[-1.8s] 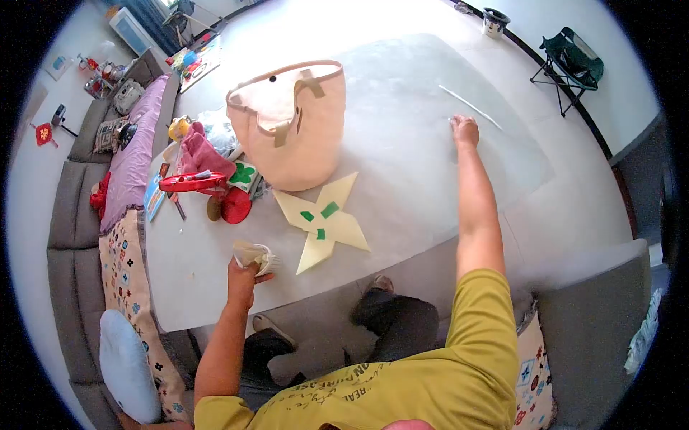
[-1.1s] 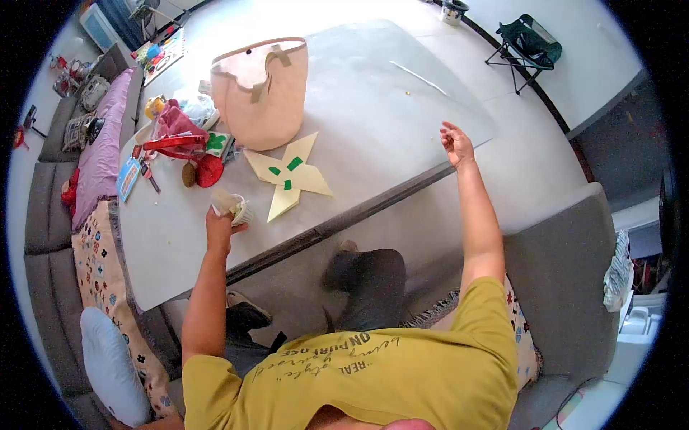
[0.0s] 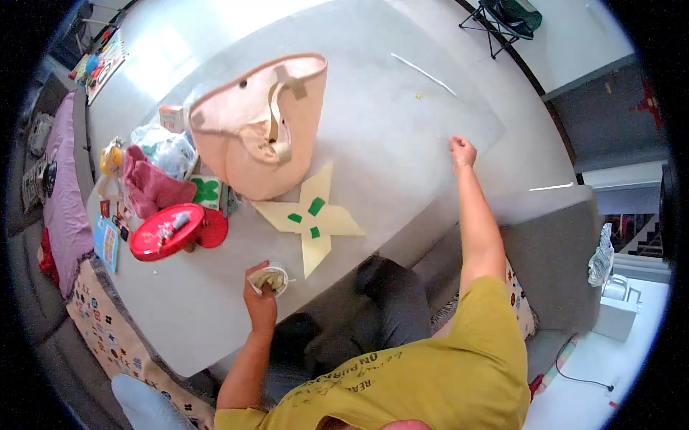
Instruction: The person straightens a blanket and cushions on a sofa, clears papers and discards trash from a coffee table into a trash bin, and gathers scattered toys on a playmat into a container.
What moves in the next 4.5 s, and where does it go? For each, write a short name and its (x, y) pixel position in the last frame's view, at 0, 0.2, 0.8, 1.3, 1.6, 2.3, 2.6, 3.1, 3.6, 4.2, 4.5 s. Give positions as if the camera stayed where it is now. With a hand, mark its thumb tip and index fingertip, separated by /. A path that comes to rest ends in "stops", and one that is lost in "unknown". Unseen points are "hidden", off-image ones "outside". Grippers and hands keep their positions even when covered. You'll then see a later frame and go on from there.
white paper cup stuffed with paper scraps: (270, 281) (271, 279) (272, 277) (285, 274) (280, 277) (275, 279) (272, 278) (283, 276) (283, 279) (259, 308) (265, 302)
left hand: (268, 284)/(267, 267) (268, 280)/(266, 266) (270, 281)/(268, 265) (286, 273)/(277, 263) (281, 278)/(273, 265) (285, 277)/(271, 266) (277, 282)/(273, 265) (285, 275)/(277, 263) (290, 281)/(283, 266) (264, 312)/(256, 292) (261, 311)/(260, 287)
right hand: (449, 136)/(451, 137) (438, 138)/(443, 138) (422, 99)/(424, 99) (420, 98)/(420, 98) (431, 102)/(430, 103) (424, 107)/(424, 108) (431, 108)/(432, 109) (420, 94)/(420, 96) (433, 191)/(432, 194) (452, 422)/(451, 423) outside

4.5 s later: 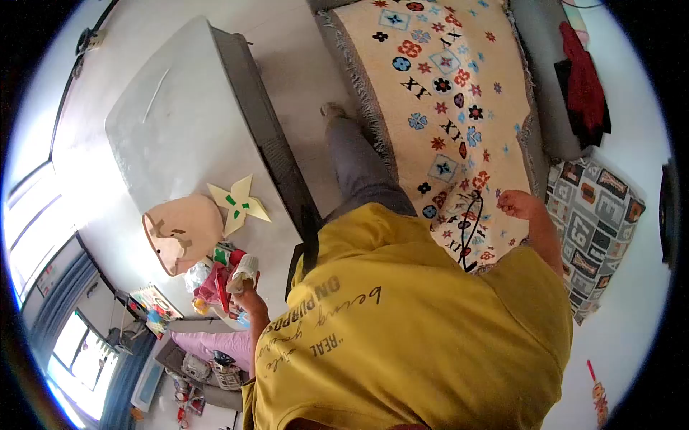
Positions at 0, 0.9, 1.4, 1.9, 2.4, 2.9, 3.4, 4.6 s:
white paper cup stuffed with paper scraps: (243, 272) (247, 246) (222, 243) (252, 174) (357, 211) (383, 252) (379, 256) (442, 225)
beige fringed blanket with flower pattern: (447, 124) (447, 124) (447, 124) (468, 146) (486, 175) (472, 173) (469, 188) (442, 162)
left hand: (244, 277)/(236, 271) (249, 252)/(241, 243) (222, 243)/(213, 226) (265, 187)/(261, 166) (353, 213)/(357, 201) (379, 253)/(386, 246) (376, 256)/(381, 249) (441, 229)/(450, 213)
right hand: (502, 199)/(502, 200) (484, 172)/(479, 179) (488, 174)/(484, 182) (473, 214)/(466, 207) (480, 273)/(477, 268) (519, 244)/(519, 246) (535, 256)/(535, 259) (434, 292)/(432, 296)

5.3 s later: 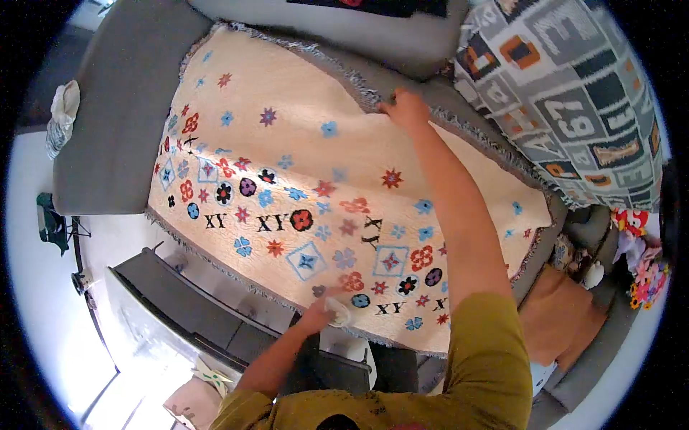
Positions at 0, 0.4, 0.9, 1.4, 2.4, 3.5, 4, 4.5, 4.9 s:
white paper cup stuffed with paper scraps: (337, 313) (335, 313) (334, 312) (342, 320) (146, 310) (67, 172) (73, 165) stops
beige fringed blanket with flower pattern: (323, 199) (320, 185) (341, 181) (341, 181) (341, 181) (341, 181) (294, 162) (209, 137) (209, 137)
left hand: (340, 315)/(338, 291) (335, 316)/(339, 294) (333, 316)/(340, 292) (341, 323)/(346, 300) (142, 315)/(141, 301) (63, 174)/(68, 161) (70, 171)/(72, 156) (66, 181)/(71, 158) (72, 173)/(75, 159)
right hand: (390, 102)/(399, 98) (386, 54)/(393, 45) (510, 198)/(518, 184) (492, 270)/(500, 256) (334, 350)/(329, 336) (240, 88)/(248, 91) (262, 36)/(270, 31) (183, 102)/(193, 107) (109, 226)/(116, 225)

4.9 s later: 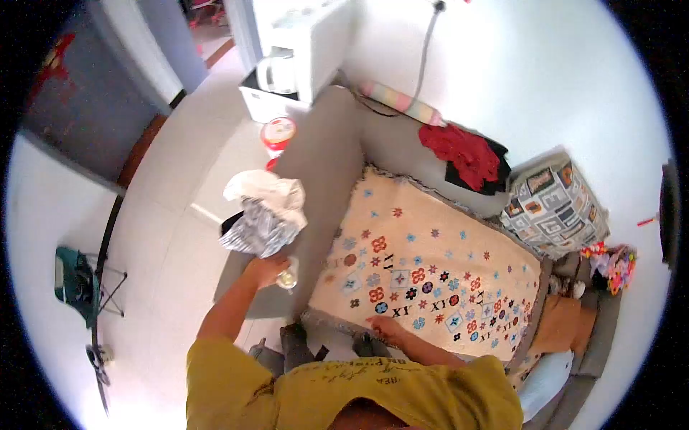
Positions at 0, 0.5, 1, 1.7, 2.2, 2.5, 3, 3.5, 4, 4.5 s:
white paper cup stuffed with paper scraps: (286, 273) (244, 310) (149, 301) (85, 272) (74, 267) (70, 290) (61, 330) (59, 353) (65, 374) (69, 364)
left hand: (278, 276)/(287, 262) (243, 310)/(241, 300) (156, 301)/(153, 291) (92, 273)/(94, 268) (78, 268)/(79, 267) (72, 291)/(73, 291) (62, 331)/(63, 330) (61, 354)/(63, 355) (66, 379)/(68, 380) (83, 391)/(86, 392)
right hand: (372, 321)/(367, 320) (344, 334)/(336, 344) (238, 305)/(239, 311) (115, 251)/(113, 250) (85, 219)/(85, 220) (73, 238)/(72, 242) (61, 295)/(63, 298) (57, 349)/(58, 350) (66, 373)/(66, 372) (70, 365)/(71, 361)

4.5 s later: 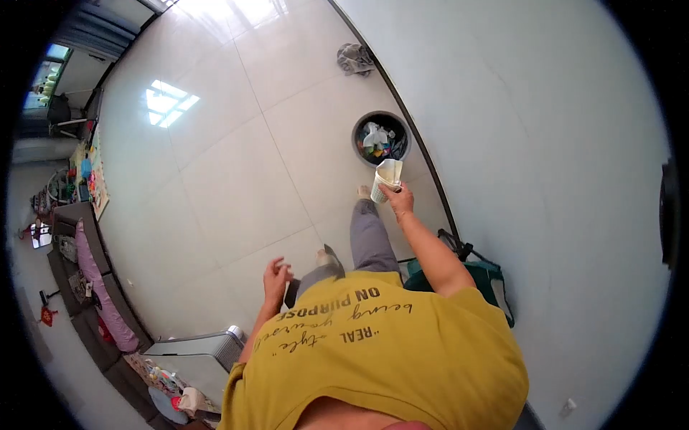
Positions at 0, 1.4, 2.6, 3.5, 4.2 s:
white paper cup stuffed with paper scraps: (385, 181) (379, 131) hidden hidden hidden
left hand: (286, 267)/(284, 259) (280, 235)/(280, 231) (168, 199)/(172, 202) (98, 196)/(99, 198) (88, 196)/(90, 197)
right hand: (381, 186)/(391, 182) (402, 111)/(402, 108) (215, 37)/(212, 39) (128, 104)/(131, 103) (97, 118)/(98, 118)

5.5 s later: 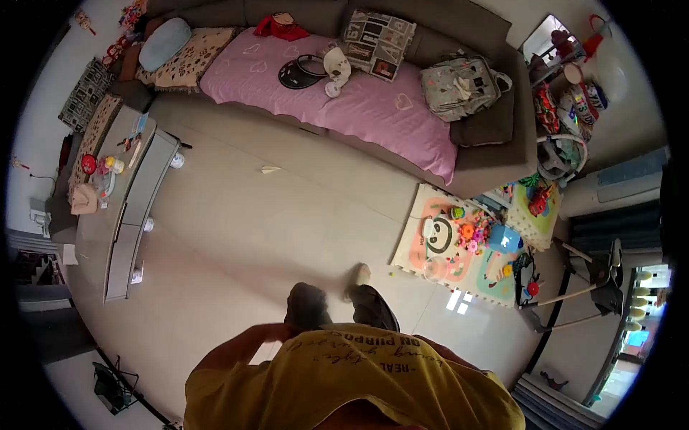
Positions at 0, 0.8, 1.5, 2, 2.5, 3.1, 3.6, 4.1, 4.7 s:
small multicolored toy: hidden hidden hidden hidden hidden (362, 172) (396, 208) hidden hidden
clear round plastic container: hidden hidden hidden hidden hidden (434, 269) (434, 269) (434, 269) (442, 245)
left hand: (298, 346)/(306, 339) (317, 190)/(313, 183) (324, 175)/(319, 167) (323, 175)/(319, 167) (322, 176)/(318, 169) (323, 176)/(321, 169) (327, 177)/(323, 171) (327, 177)/(326, 173) (414, 234)/(418, 233)
right hand: (398, 338)/(398, 339) (369, 187)/(374, 180) (364, 153)/(371, 152) (360, 152)/(365, 149) (358, 155)/(362, 153) (369, 170)/(363, 171) (401, 203)/(397, 205) (437, 285)/(433, 290) (443, 264)/(440, 266)

